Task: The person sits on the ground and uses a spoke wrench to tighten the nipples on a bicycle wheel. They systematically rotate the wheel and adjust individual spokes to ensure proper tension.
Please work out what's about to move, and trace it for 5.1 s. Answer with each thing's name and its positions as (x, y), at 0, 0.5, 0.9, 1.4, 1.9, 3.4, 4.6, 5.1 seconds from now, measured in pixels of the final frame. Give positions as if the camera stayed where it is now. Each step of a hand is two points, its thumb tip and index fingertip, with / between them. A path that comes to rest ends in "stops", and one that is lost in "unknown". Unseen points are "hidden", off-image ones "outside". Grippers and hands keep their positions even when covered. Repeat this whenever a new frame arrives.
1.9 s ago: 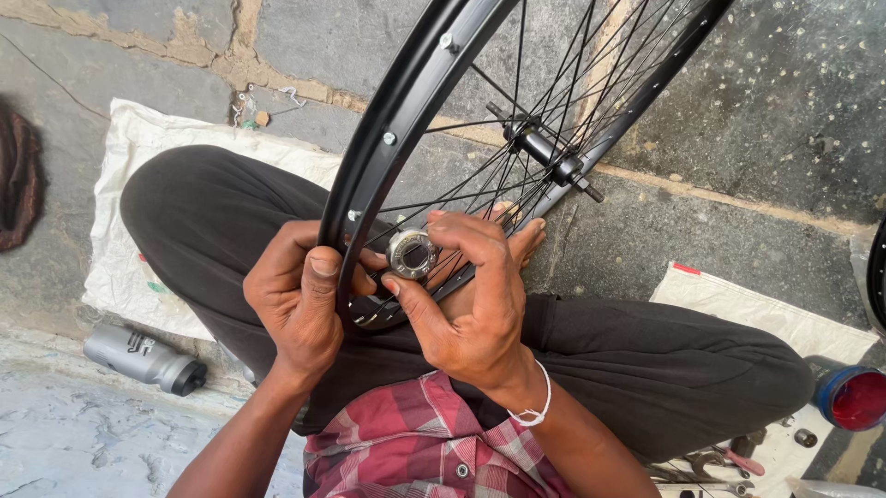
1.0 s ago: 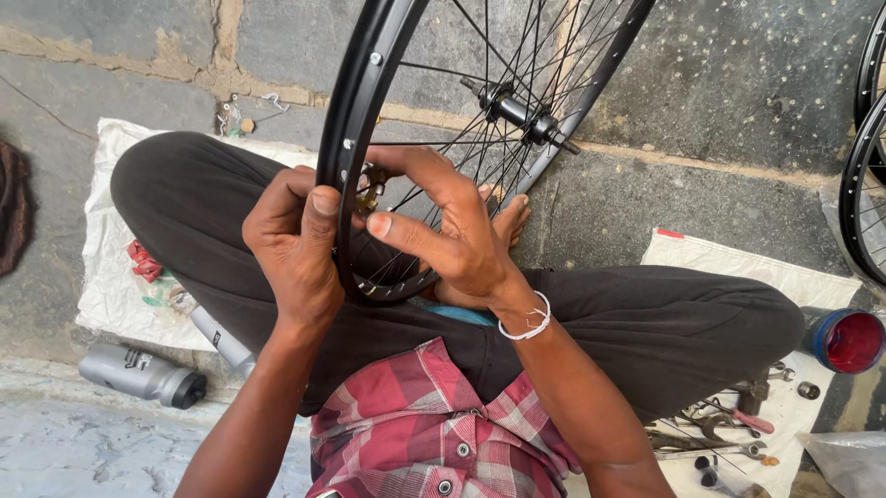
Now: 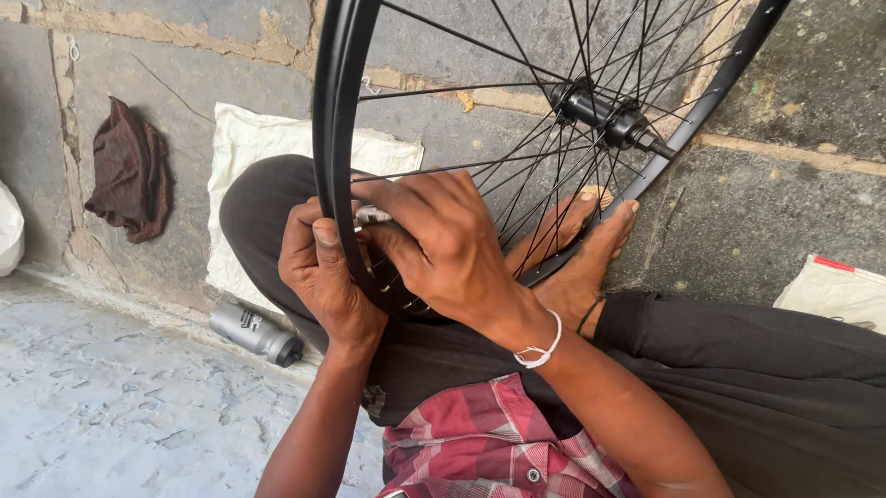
black spoked bicycle wheel: (595, 111) (591, 115) (589, 117) (585, 120) (586, 117) (525, 129) (544, 121) (551, 120)
round metal spoke wrench: (371, 217) (378, 215) (384, 220) (379, 216) (384, 216) (369, 240) (382, 245) (378, 247)
left hand: (324, 226)/(349, 218) (324, 224)/(347, 216) (338, 225)/(354, 208) (336, 224)/(350, 211) (344, 220)/(353, 209) (330, 240)/(364, 243) (330, 245)/(358, 239) (328, 243)/(359, 237)
right hand: (376, 229)/(364, 188) (389, 244)/(382, 188) (400, 225)/(388, 170) (383, 255)/(379, 189) (399, 255)/(384, 188) (380, 262)/(386, 238) (388, 245)/(380, 193) (384, 252)/(360, 194)

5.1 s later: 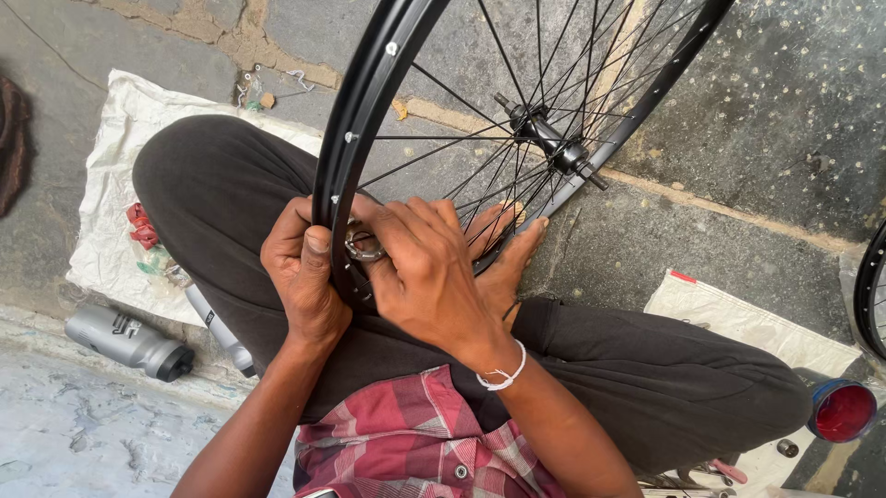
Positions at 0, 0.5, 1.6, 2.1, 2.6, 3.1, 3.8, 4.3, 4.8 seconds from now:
black spoked bicycle wheel: (547, 138) (549, 139) (546, 143) (549, 138) (550, 138) (552, 139) (567, 130) stops
round metal spoke wrench: (364, 242) (367, 237) (360, 225) (359, 227) (363, 219) (366, 201) (427, 235) (445, 234) (446, 232)
left hand: (317, 234)/(340, 230) (318, 235)/(351, 222) (317, 225)/(327, 215) (318, 226)/(329, 211) (326, 215)/(343, 209) (315, 184)/(319, 169) (323, 183)/(323, 149) (324, 185)/(317, 170) (326, 178)/(317, 166)
right hand: (369, 247)/(351, 186) (358, 263)/(375, 235) (365, 242)/(378, 199) (356, 253)/(353, 210) (381, 241)/(377, 220) (365, 234)/(375, 202) (422, 257)/(437, 241) (438, 259)/(449, 246) (441, 258)/(449, 246)

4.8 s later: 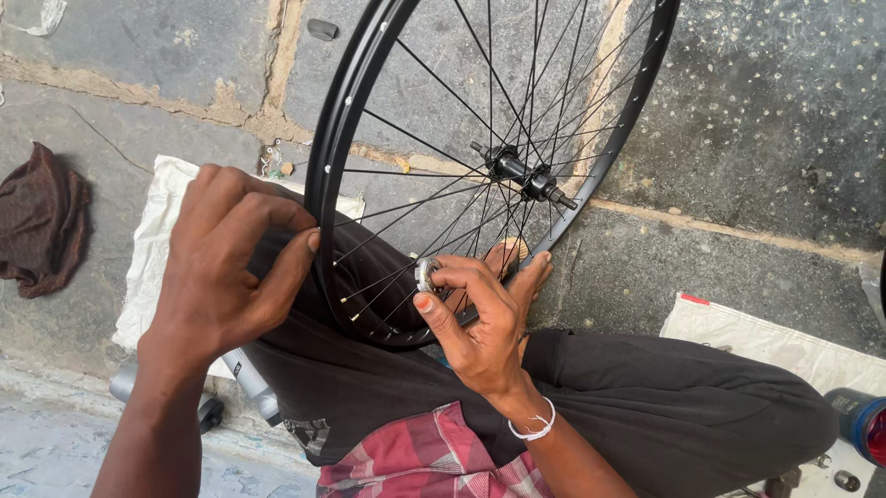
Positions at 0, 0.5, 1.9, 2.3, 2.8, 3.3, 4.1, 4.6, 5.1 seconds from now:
round metal spoke wrench: (425, 274) (424, 275) (357, 260) (357, 266) (357, 265) (358, 258) (358, 262) (356, 263) (384, 239)
left hand: (310, 233)/(299, 223) (307, 233)/(303, 224) (309, 266)/(323, 242) (309, 266)/(326, 256) (316, 266)/(329, 257) (314, 263)/(328, 253) (313, 259)/(325, 253) (315, 262)/(324, 253) (297, 191)/(330, 240)
right hand: (421, 298)/(431, 287) (419, 298)/(429, 287) (363, 304)/(364, 243) (370, 276)/(366, 217) (363, 295)/(356, 235) (375, 283)/(382, 261) (363, 272)/(360, 232) (358, 276)/(348, 238) (381, 260)/(393, 239)

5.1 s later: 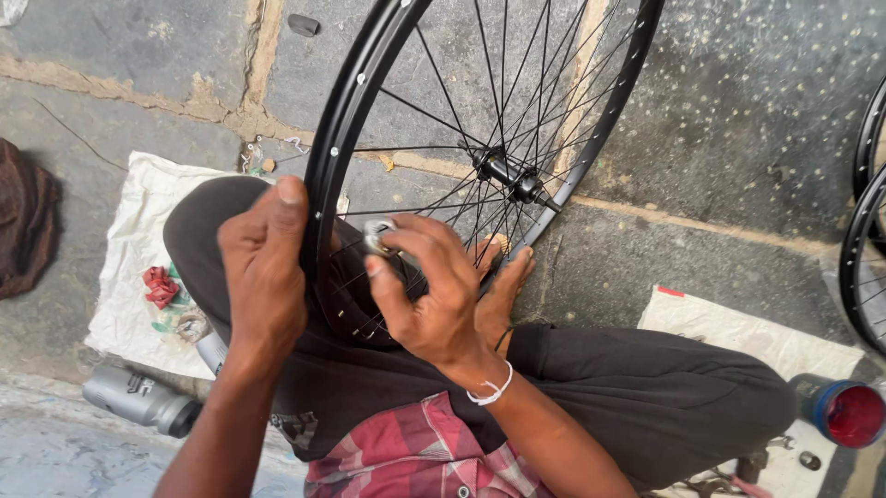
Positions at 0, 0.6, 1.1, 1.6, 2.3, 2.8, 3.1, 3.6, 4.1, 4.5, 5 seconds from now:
round metal spoke wrench: (379, 237) (348, 271) (354, 275) (370, 257) (335, 256) (347, 259) (349, 251) (348, 244) (395, 232) (388, 250) (371, 252)
left hand: (289, 188)/(323, 237) (311, 269)/(348, 274) (309, 271)/(347, 295) (287, 209)/(324, 248) (290, 260)/(329, 286) (303, 260)/(341, 268) (305, 261)/(313, 240) (312, 249)/(317, 237) (303, 188)/(350, 228) (300, 267)/(343, 275) (306, 265)/(351, 271)
right hand: (377, 258)/(389, 236) (370, 291)/(362, 255) (361, 289)/(379, 263) (374, 277)/(377, 256) (366, 280)/(350, 269) (360, 252)/(350, 216) (355, 265)/(374, 241) (354, 273)/(359, 239) (385, 254)/(405, 229) (390, 272)/(395, 235) (353, 278)/(375, 229)

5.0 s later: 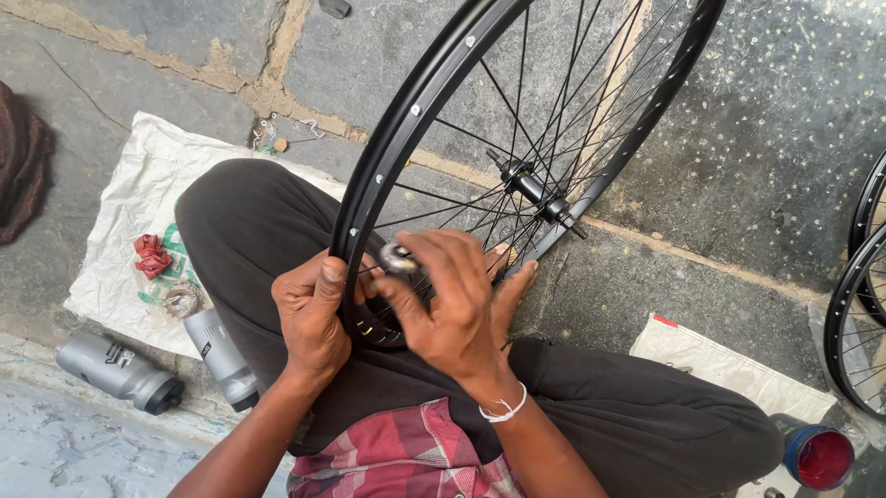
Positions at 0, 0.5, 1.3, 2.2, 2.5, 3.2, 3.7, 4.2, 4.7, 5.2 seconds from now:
black spoked bicycle wheel: (534, 191) (537, 186) (537, 190) (538, 186) (540, 188) (541, 188) (536, 187) (564, 191) (552, 189) (548, 189)
round metal spoke wrench: (399, 259) (375, 267) (402, 257) (377, 264) (376, 263) (371, 266) (367, 264) (423, 240) (372, 264) (368, 268)
left hand: (332, 265)/(370, 274) (332, 258)/(368, 261) (344, 272)/(376, 254) (336, 264)/(351, 236) (335, 263)/(351, 235) (331, 259)/(352, 240) (325, 252)/(343, 246) (350, 250)/(373, 272) (327, 264)/(343, 262) (325, 273)/(341, 263)
right hand: (378, 283)/(405, 236) (368, 303)/(388, 271) (389, 267)/(405, 248) (379, 267)/(381, 227) (387, 265)/(386, 225) (375, 279)/(373, 230) (375, 301)/(376, 250) (416, 265)/(440, 228) (389, 293)/(385, 266) (388, 282)/(392, 248)

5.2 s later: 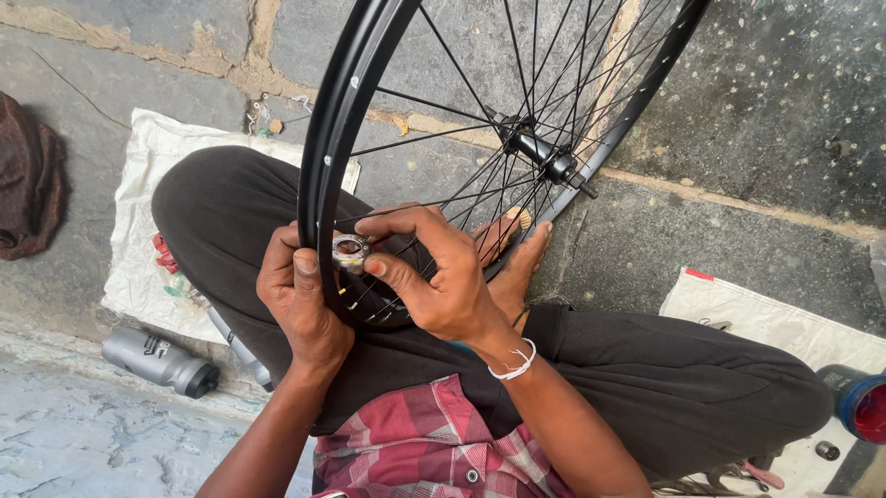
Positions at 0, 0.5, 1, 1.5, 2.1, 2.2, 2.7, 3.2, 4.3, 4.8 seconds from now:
black spoked bicycle wheel: (536, 148) (533, 151) (530, 150) (529, 152) (526, 151) (529, 149) (526, 166) (516, 157) (511, 145) (513, 153)
round metal spoke wrench: (349, 250) (348, 257) (345, 247) (348, 254) (350, 253) (348, 250) (354, 251) (406, 244) (346, 262) (364, 261)
left hand: (303, 259)/(326, 247) (304, 265)/(322, 243) (305, 258)/(320, 249) (306, 264)/(318, 247) (310, 264)/(325, 251) (310, 262)/(323, 253) (289, 261)/(325, 232) (318, 257)/(361, 259) (308, 256)/(354, 259) (314, 259)/(332, 248)
right hand: (371, 263)/(372, 227) (370, 290)/(354, 245) (357, 273)/(364, 251) (363, 254)/(350, 211) (375, 281)/(373, 260) (361, 273)/(374, 241) (354, 277)/(361, 244) (399, 263)/(409, 228) (358, 265)/(353, 247) (381, 264)/(378, 205)

